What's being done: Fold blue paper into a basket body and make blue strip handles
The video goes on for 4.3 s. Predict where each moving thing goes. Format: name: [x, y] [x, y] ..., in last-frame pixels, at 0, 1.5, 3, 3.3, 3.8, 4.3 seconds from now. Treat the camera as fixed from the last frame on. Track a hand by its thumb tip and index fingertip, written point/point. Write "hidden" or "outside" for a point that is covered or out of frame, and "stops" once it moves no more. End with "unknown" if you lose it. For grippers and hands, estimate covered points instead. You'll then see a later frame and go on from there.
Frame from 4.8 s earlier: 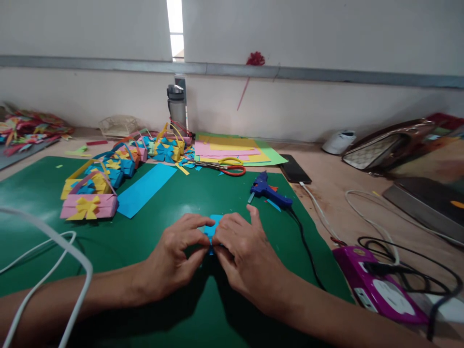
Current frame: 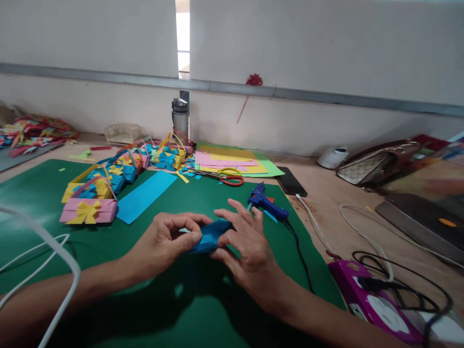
folded blue paper basket body: [210, 236] [212, 226] [210, 225] [210, 225] [210, 227] [214, 230]
left hand: [203, 232]/[198, 245] [198, 232]/[195, 241] [199, 227]/[194, 235] [197, 226]/[193, 234] [197, 226]/[192, 235] [201, 235]/[199, 245]
right hand: [217, 242]/[220, 250] [225, 241]/[227, 255] [226, 237]/[226, 249] [228, 235]/[226, 249] [229, 237]/[228, 250] [210, 248]/[208, 251]

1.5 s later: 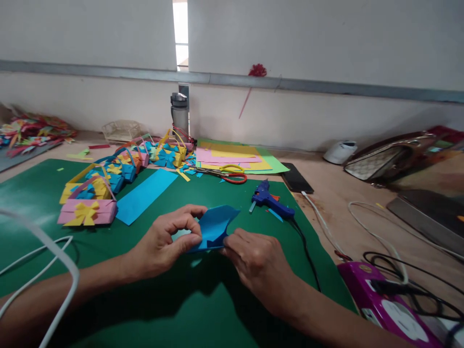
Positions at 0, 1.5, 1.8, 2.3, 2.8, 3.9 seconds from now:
left hand: [199, 235]/[196, 245] [200, 230]/[195, 239] [198, 229]/[194, 238] [198, 228]/[193, 238] [202, 238]/[201, 249] [208, 244]/[207, 255]
right hand: [228, 243]/[230, 258] [229, 239]/[229, 252] [232, 237]/[230, 252] [232, 239]/[231, 253] [212, 252]/[210, 255] [215, 252]/[211, 264]

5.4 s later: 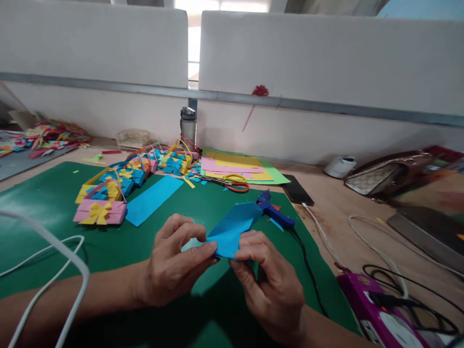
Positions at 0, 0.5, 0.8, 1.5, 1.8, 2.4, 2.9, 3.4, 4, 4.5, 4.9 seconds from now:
folded blue paper basket body: [231, 232] [231, 232] [231, 236] [232, 235] [228, 235] [231, 236] [223, 233] [219, 230] [216, 232] [215, 233] [217, 236]
left hand: [213, 250]/[217, 248] [212, 251]/[217, 255] [209, 258]/[214, 263] [205, 248]/[209, 253] [209, 263]/[215, 268] [211, 254]/[210, 259] [210, 242]/[207, 229] [205, 232]/[192, 249] [203, 233]/[195, 246] [205, 235]/[196, 249] [213, 238]/[206, 258]
right hand: [235, 253]/[235, 260] [236, 257]/[233, 266] [235, 266]/[228, 276] [238, 262]/[231, 271] [232, 263]/[225, 272] [240, 263]/[231, 275] [235, 253]/[227, 264] [220, 251]/[223, 258] [216, 258]/[216, 258] [218, 255]/[218, 271] [218, 256]/[204, 273]

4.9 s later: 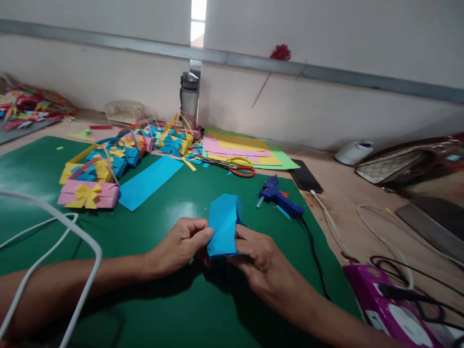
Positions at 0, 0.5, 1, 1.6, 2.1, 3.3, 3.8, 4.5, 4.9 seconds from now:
folded blue paper basket body: [224, 226] [225, 232] [229, 227] [231, 223] [227, 225] [234, 221] [235, 222] [235, 220] [238, 219]
left hand: [219, 228]/[211, 248] [223, 230]/[211, 252] [218, 230]/[207, 249] [220, 249]/[226, 237] [213, 234]/[204, 244] [213, 243]/[215, 246] [217, 242]/[222, 246] [213, 238]/[215, 242] [215, 238]/[215, 245]
right hand: [225, 248]/[209, 267] [228, 264]/[213, 285] [244, 261]/[217, 256] [238, 249]/[222, 256] [230, 245]/[223, 256] [229, 245]/[220, 245] [228, 243]/[221, 244] [236, 240]/[229, 246] [234, 243]/[228, 248]

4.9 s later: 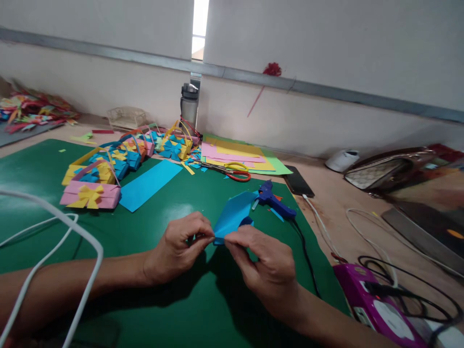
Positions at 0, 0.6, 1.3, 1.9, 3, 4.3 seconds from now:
folded blue paper basket body: [233, 217] [229, 223] [233, 227] [212, 209] [223, 226] [213, 232]
left hand: [212, 235]/[213, 242] [214, 239]/[205, 251] [215, 250]/[204, 263] [188, 211]/[180, 225] [175, 189]/[180, 190] [214, 254]/[205, 271]
right hand: [229, 239]/[224, 244] [225, 245]/[216, 240] [227, 248]/[219, 252] [226, 238]/[235, 203] [238, 222]/[246, 236] [228, 222]/[226, 199]

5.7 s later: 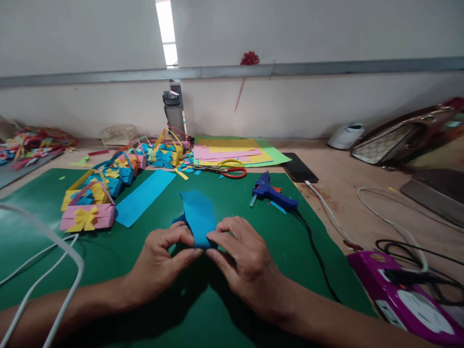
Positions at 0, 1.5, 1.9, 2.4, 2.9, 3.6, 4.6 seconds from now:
folded blue paper basket body: [199, 220] [210, 233] [209, 234] [203, 225] [202, 220] [204, 220] [207, 224]
left hand: [202, 247]/[195, 254] [211, 260]/[206, 255] [218, 264]/[200, 283] [208, 254]/[206, 268] [206, 246]/[204, 261] [203, 246]/[201, 251] [201, 248]/[202, 255]
right hand: [211, 245]/[206, 242] [225, 228]/[210, 217] [224, 229]/[210, 230] [221, 240]/[211, 234] [216, 247]/[211, 245] [217, 246]/[212, 249] [223, 242]/[217, 243]

